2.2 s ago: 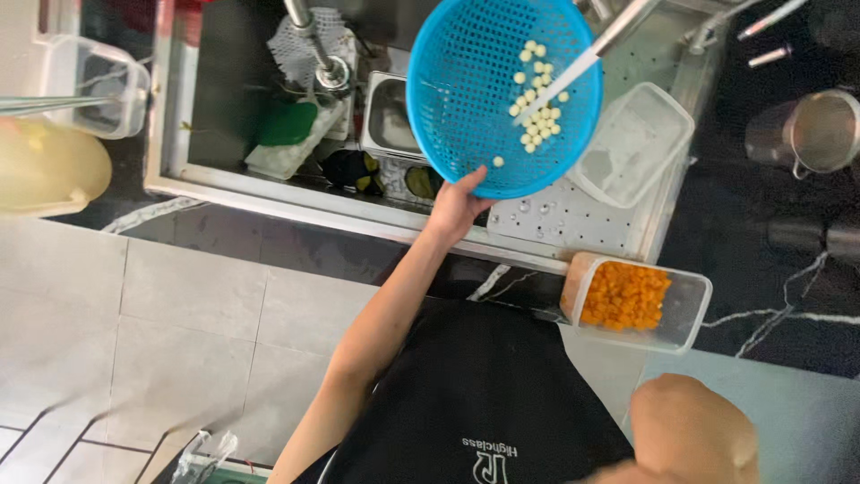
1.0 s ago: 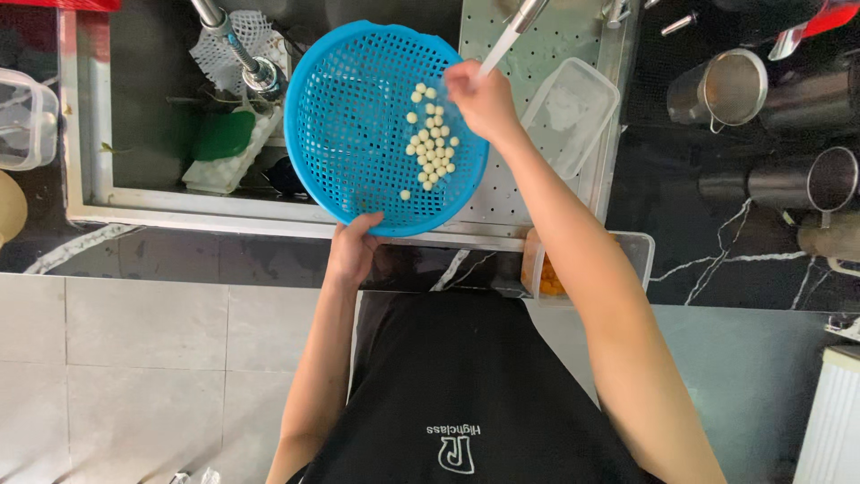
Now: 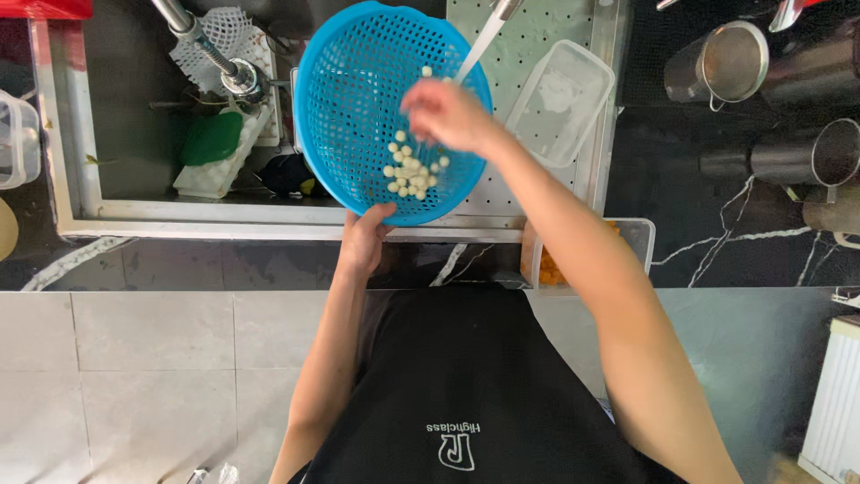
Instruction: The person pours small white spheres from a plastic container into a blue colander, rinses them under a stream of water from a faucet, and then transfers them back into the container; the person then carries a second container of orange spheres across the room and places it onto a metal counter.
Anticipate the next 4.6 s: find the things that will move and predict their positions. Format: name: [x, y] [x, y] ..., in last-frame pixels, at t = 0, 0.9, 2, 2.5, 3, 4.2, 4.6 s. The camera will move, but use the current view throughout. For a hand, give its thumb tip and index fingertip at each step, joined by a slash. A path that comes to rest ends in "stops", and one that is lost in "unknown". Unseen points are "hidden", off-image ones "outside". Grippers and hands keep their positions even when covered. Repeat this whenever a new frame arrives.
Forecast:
blue plastic colander: [392, 113] [395, 104] [386, 116] [326, 150] [272, 117] [333, 95] [244, 136]
clear rectangular plastic container: [562, 104] [562, 104] [562, 104] [556, 103] [441, 123] [410, 107] [415, 108]
bunch of small white spheres: [411, 171] [402, 168] [377, 183] [379, 185] [351, 168] [405, 128] [410, 119]
left hand: [395, 208]/[383, 188] [392, 196]/[382, 169] [380, 210]/[376, 188] [332, 261]/[317, 217] [285, 240]/[256, 199] [274, 207]/[247, 172] [261, 250]/[247, 239]
right hand: [415, 121]/[404, 111] [391, 125]/[392, 153] [374, 170]/[370, 177] [564, 119]/[615, 71] [470, 122]/[462, 78] [438, 84]/[425, 36] [451, 91]/[434, 41]

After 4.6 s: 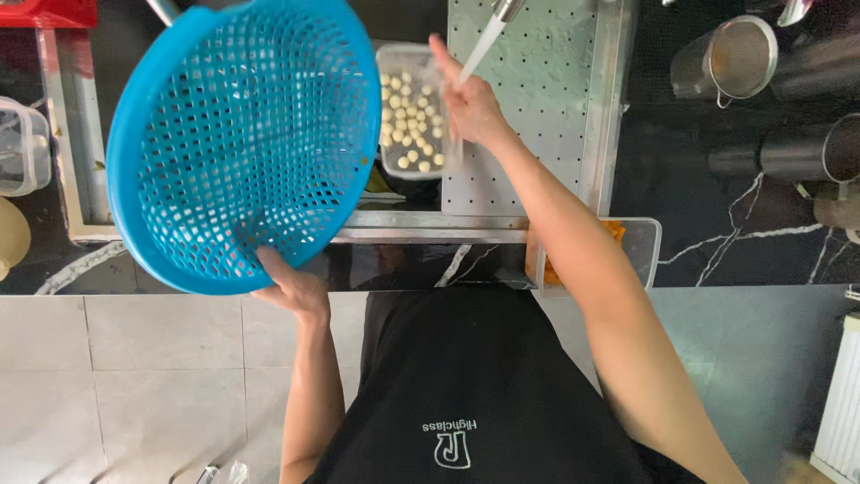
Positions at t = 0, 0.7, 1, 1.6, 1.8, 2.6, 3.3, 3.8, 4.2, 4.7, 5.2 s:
blue plastic colander: [245, 141] [259, 177] [259, 174] [258, 169] [259, 169] [261, 168] stops
clear rectangular plastic container: [414, 110] [488, 119] stops
bunch of small white spheres: [410, 121] [492, 137] [486, 131] [482, 132] [482, 132] [482, 156] [483, 154] [489, 146] [491, 154] [498, 149] [509, 147]
left hand: [263, 254]/[249, 243] [285, 266]/[264, 256] [287, 263]/[268, 252] [288, 261]/[270, 252] [288, 260]/[268, 250] [288, 259]/[271, 248] stops
right hand: [451, 91]/[432, 42] [505, 88]/[480, 54] [508, 81]/[478, 54] [512, 95]/[471, 52] [508, 89]/[473, 54] [456, 138]/[450, 127] [471, 155]/[465, 153] [474, 111]/[460, 111] [452, 110]/[441, 114] [454, 101]/[450, 114] [441, 88]/[437, 109]

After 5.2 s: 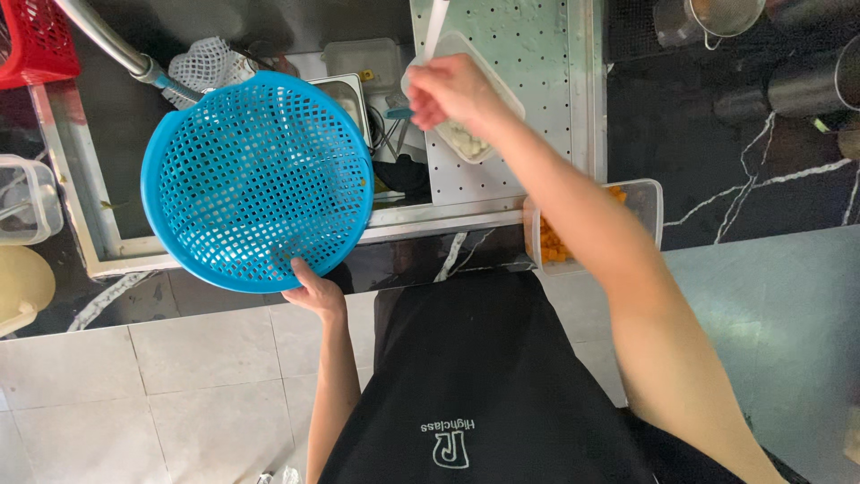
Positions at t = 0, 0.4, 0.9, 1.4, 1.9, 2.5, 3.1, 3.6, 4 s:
right hand: [410, 80]/[410, 102] [378, 145]/[367, 140] [440, 104]/[457, 124] [450, 100]/[454, 126] [451, 105]/[451, 122] [430, 82]/[423, 98] [424, 47]/[417, 49] [424, 65]/[416, 74] [424, 73]/[419, 81]

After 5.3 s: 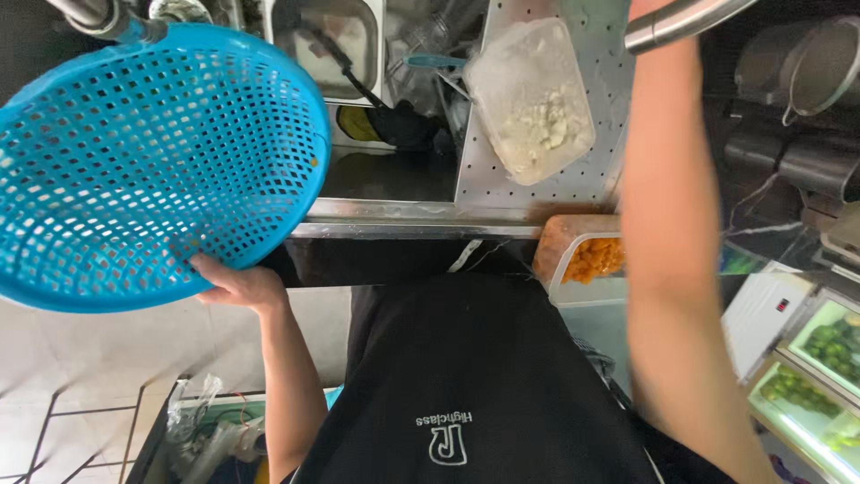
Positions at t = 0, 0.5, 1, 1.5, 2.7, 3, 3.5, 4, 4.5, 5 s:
blue plastic colander: [155, 168] [187, 173] [202, 194] [204, 219] [211, 215] [213, 209] [211, 220] [202, 183] [196, 153] [194, 151]
left hand: [190, 255]/[200, 258] [186, 279]/[171, 269] [191, 271]/[171, 273] [211, 285]/[189, 266] [230, 259]/[202, 247] [231, 254]/[198, 241] [228, 261]/[196, 255] [226, 248]/[214, 239] [222, 244]/[237, 252] [217, 251]/[230, 254]
right hand: outside [400, 179]/[395, 145] [381, 121]/[383, 110] [363, 91]/[368, 71] [349, 67]/[349, 46] [342, 75]/[345, 52] [342, 61]/[345, 61] [363, 79]/[363, 94] [390, 147]/[382, 144] [490, 84]/[485, 68]

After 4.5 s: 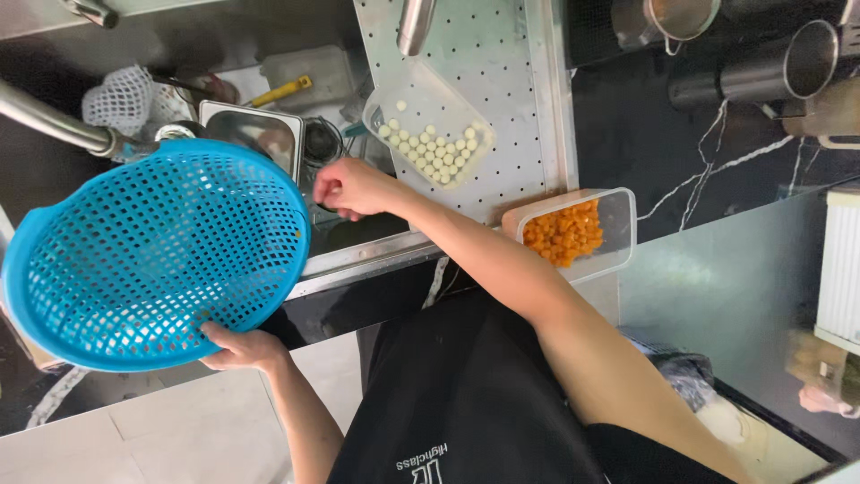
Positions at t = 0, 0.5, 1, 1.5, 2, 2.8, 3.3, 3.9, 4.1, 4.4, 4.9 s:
blue plastic colander: [159, 254] [161, 254] [164, 254] [164, 248] [262, 189] [275, 206] [279, 206] stops
clear rectangular plastic container: [429, 125] [429, 125] [429, 125] [429, 125] [422, 130] [426, 123] [419, 125] [372, 112] [343, 102] [299, 120] [310, 145]
bunch of small white spheres: [433, 151] [433, 151] [433, 151] [433, 151] [427, 157] [429, 147] [419, 147] [361, 129] [326, 141] [301, 254] [342, 231]
left hand: [195, 321]/[213, 326] [199, 331]/[213, 332] [200, 331]/[216, 337] [202, 334]/[195, 325] [289, 274]/[284, 278] [325, 291]/[305, 268] [317, 289]/[309, 276] [313, 287]/[300, 259] stops
right hand: [332, 205]/[326, 205] [372, 123]/[362, 113] [397, 100]/[380, 111] [415, 103]/[406, 102] [468, 157]/[468, 127] [484, 149]/[470, 120] [485, 136]/[466, 101] [435, 102]/[393, 79] [397, 106]/[350, 94] [360, 145]/[309, 162] [361, 169]/[323, 185]

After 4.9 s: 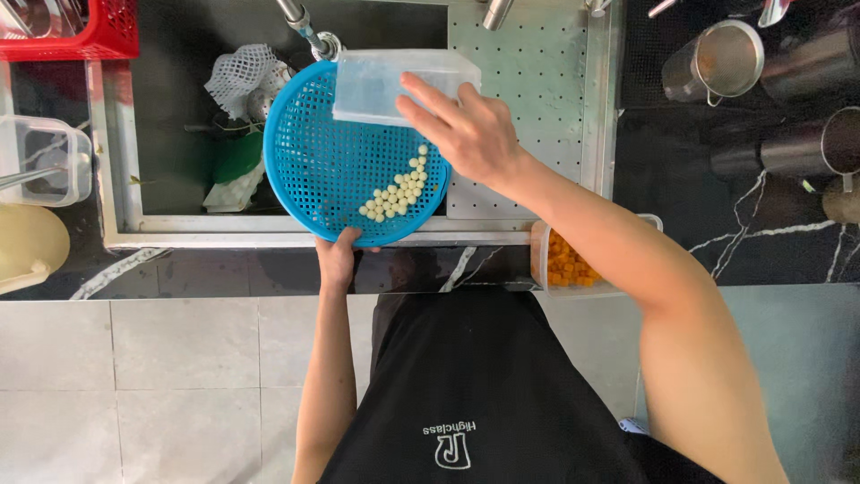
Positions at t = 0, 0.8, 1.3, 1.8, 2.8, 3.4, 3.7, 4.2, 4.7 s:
blue plastic colander: [356, 152] [360, 153] [352, 147] [349, 146] [340, 145] [405, 149] [467, 130] [540, 74] [513, 80]
clear rectangular plastic container: [403, 87] [496, 83] [529, 96] [529, 96] [529, 96] [529, 96] hidden hidden hidden
bunch of small white spheres: [398, 192] [401, 192] [397, 184] [394, 181] [391, 179] [456, 197] [501, 190] [557, 143] [534, 145]
left hand: [359, 236]/[351, 208] [361, 236]/[351, 209] [366, 228]/[349, 211] [368, 227]/[343, 204] [358, 227]/[336, 205] [399, 246]/[394, 226] [428, 214]/[428, 195] [470, 137]/[469, 136] [447, 155]/[453, 150]
right hand: [441, 106]/[408, 111] [557, 102]/[539, 77] [448, 192]/[429, 177] [440, 203]/[428, 189] [457, 202]/[449, 205] [534, 160]/[555, 133] [525, 183]/[532, 182] [596, 178]/[598, 172] [602, 174]/[598, 167]

